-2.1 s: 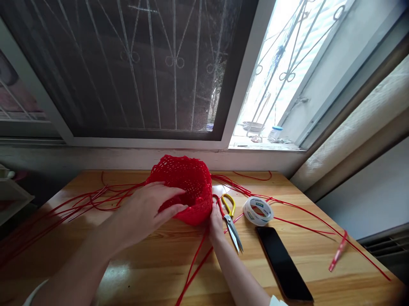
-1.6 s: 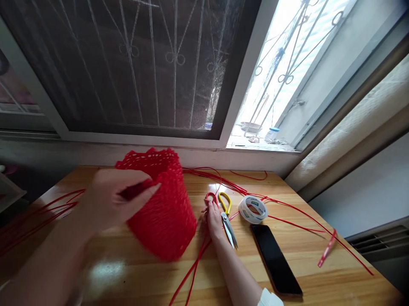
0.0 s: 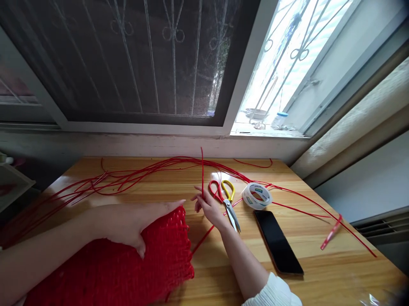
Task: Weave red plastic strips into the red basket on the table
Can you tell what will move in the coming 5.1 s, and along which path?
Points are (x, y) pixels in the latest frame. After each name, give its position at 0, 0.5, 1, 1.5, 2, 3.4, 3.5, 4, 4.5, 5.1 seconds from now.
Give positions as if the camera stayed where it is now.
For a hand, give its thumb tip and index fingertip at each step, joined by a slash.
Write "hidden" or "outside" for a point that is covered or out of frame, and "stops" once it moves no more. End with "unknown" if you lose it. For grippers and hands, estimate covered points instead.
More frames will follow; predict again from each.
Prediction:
red woven basket: (121, 263) (126, 255) (118, 246) (118, 255) (118, 253) (114, 247) stops
red plastic strip: (203, 183) (196, 213) (192, 205) (200, 216) (191, 227) (195, 244) (195, 245) (201, 256) (196, 253) (198, 254)
left hand: (145, 249)/(182, 198) (141, 232)/(182, 207) (149, 228)/(176, 207) (178, 221)/(179, 204) (181, 216)/(184, 199) (182, 237)/(183, 207) (181, 237)/(181, 205) (174, 226)/(179, 204) (174, 220)/(178, 203) (175, 226)/(178, 206)
right hand: (196, 195)/(193, 189) (198, 212)/(189, 233) (189, 213)/(180, 223) (185, 236)/(189, 236) (172, 262)/(165, 242) (189, 219)/(189, 233) (190, 221)/(188, 226) (185, 230)/(181, 227) (184, 223)/(183, 227) (187, 222)/(185, 222)

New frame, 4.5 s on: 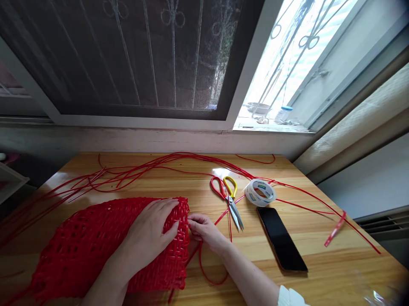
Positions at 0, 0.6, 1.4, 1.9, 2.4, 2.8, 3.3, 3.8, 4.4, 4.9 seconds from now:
red woven basket: (114, 247) (115, 249) (120, 246) (112, 242) (111, 243) (116, 238) (130, 227) (133, 228) (126, 225) (131, 218)
red plastic strip: (200, 255) (203, 255) (196, 262) (201, 263) (192, 263) (196, 258) (197, 256) (200, 257) (168, 228) (175, 218)
left hand: (176, 219)/(179, 201) (177, 225)/(180, 203) (177, 231)/(183, 208) (172, 225)/(182, 210) (170, 227)/(180, 217) (174, 229)/(179, 202) (188, 217)/(186, 193) (180, 215)/(193, 210) (120, 244)/(122, 251) (157, 235)/(154, 247)
right hand: (187, 222)/(185, 226) (190, 220)/(188, 220) (182, 237)/(178, 235) (182, 228)/(181, 235) (177, 229)/(172, 231) (180, 223)/(180, 228) (192, 210)/(183, 193) (197, 215)/(183, 195) (181, 224)/(176, 206) (185, 213)/(189, 198)

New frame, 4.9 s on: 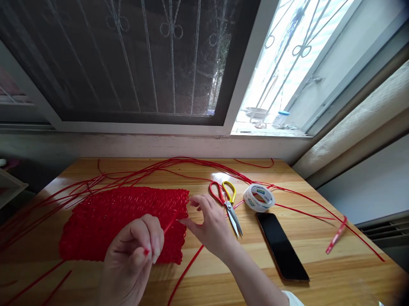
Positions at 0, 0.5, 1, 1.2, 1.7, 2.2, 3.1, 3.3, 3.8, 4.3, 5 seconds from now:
red woven basket: (127, 225) (123, 231) (123, 232) (124, 232) (123, 233) (123, 232) (123, 231) stops
red plastic strip: (169, 226) (204, 205) (204, 211) (204, 210) (202, 214) (202, 238) (199, 245) (200, 247) (199, 248) (199, 249) (195, 255)
left hand: (150, 243)/(148, 256) (178, 225)/(176, 196) (175, 216)/(178, 200) (180, 219)/(176, 201) (174, 215)/(178, 202) (163, 214)/(175, 203) (183, 239)/(175, 221) (185, 240)/(176, 223) (182, 234)/(176, 222) (181, 235)/(175, 222) (178, 233)/(173, 221)
right hand: (181, 220)/(186, 204) (189, 210)/(186, 208) (191, 217)/(196, 212) (196, 210)/(198, 206) (202, 205)/(197, 203) (192, 223)/(186, 218) (182, 220)/(177, 221) (184, 224)/(180, 226) (182, 225)/(178, 226) (181, 225)/(177, 225) (181, 225)/(178, 223)

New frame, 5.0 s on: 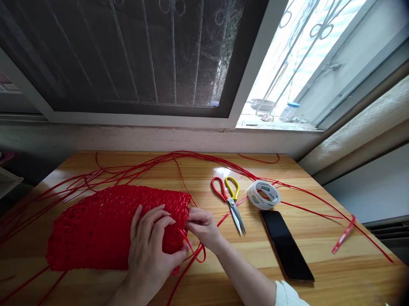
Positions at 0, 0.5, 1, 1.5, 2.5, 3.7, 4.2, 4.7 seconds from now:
red woven basket: (120, 229) (119, 230) (120, 229) (122, 227) (127, 225) (122, 231) (129, 239) (124, 251)
red plastic strip: (197, 258) (197, 259) (199, 257) (200, 258) (170, 200) (149, 158) (136, 148) (111, 172)
left hand: (179, 232)/(173, 221) (178, 233)/(173, 221) (179, 232)/(174, 221) (167, 231)/(175, 217) (168, 199)/(165, 191) (150, 151)/(155, 153) (129, 128)/(134, 128) (104, 137)/(115, 145)
right hand: (181, 224)/(178, 222) (179, 227)/(177, 228) (182, 225)/(181, 223) (181, 222)/(178, 217) (197, 220)/(199, 220) (164, 250)/(163, 240) (167, 263)/(166, 255) (166, 281)/(167, 262)

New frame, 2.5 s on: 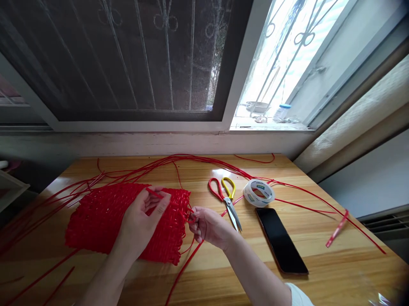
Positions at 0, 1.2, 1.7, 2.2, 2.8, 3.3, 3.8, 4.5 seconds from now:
red woven basket: (128, 222) (123, 227) (130, 234) (126, 245) (123, 230) (121, 236) (122, 233) (121, 237)
red plastic strip: (167, 199) (147, 161) (136, 152) (113, 175) (155, 178) (154, 177) (159, 175) (169, 186)
left hand: (165, 197)/(163, 191) (148, 154)/(153, 156) (128, 135)/(133, 134) (106, 143)/(117, 150) (169, 211)/(166, 198) (168, 196)/(167, 195) (171, 201)/(155, 172) (173, 215)/(161, 182)
right hand: (193, 217)/(195, 218) (162, 244)/(162, 236) (165, 255)/(165, 250) (165, 272)/(166, 257) (186, 222)/(183, 222) (178, 240)/(179, 236) (185, 220)/(187, 224) (192, 203)/(192, 209)

